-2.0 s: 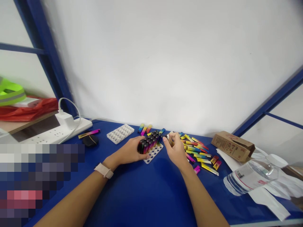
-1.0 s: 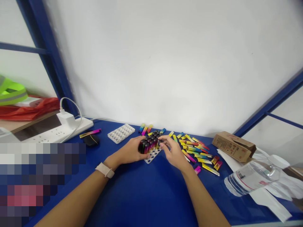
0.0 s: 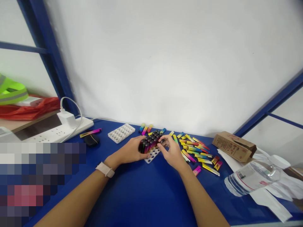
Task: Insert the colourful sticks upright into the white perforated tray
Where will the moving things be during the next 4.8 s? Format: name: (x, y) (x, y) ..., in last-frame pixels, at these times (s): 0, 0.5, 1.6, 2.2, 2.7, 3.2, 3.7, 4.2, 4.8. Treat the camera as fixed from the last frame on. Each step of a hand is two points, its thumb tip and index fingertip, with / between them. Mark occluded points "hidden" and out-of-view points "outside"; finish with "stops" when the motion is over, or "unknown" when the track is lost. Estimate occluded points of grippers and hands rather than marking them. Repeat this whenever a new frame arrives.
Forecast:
green and yellow stick: (175, 138) (175, 138) (173, 141) (171, 142) (171, 143) (177, 137) (175, 139) (175, 140) (170, 141)
right hand: (160, 144)/(160, 140) (161, 143)/(160, 135) (175, 145)/(176, 144) (176, 141)/(175, 141) (173, 145)/(175, 144) (173, 136)/(175, 139) (175, 131)/(169, 140) (175, 134)/(173, 143) unknown

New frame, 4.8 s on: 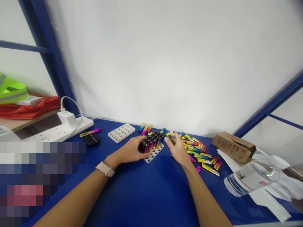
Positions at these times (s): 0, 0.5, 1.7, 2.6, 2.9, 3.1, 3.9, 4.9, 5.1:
green and yellow stick: (170, 141) (165, 142) (156, 144) stops
magenta and yellow stick: hidden hidden hidden (170, 146) (170, 144) (167, 146) (170, 142) (170, 140) (173, 142)

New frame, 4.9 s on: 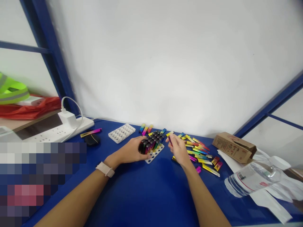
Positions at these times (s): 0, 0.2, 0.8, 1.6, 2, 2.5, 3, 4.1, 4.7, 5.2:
magenta and yellow stick: (170, 140) (173, 142) (173, 143) (157, 143) (152, 146) stops
red and gold stick: hidden hidden hidden hidden hidden hidden hidden (184, 131) (173, 134) (173, 138)
left hand: (150, 156)/(150, 142) (150, 156)/(150, 142) (151, 156)/(151, 142) (150, 140)/(151, 141) stops
right hand: (171, 134)/(168, 142) (173, 134)/(171, 146) (173, 136)/(171, 146) (159, 145)/(157, 141) (155, 148)/(155, 142) (167, 139)/(166, 144) (187, 146)/(185, 141) (184, 131)/(188, 133) (173, 136)/(173, 133) (169, 136)/(170, 138)

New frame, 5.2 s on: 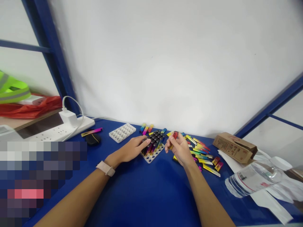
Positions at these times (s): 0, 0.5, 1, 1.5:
red and gold stick: (174, 138) (172, 143) (171, 144) (168, 142)
right hand: (169, 136)/(171, 138) (174, 133)/(170, 148) (172, 134)/(170, 148) (164, 139)/(165, 141)

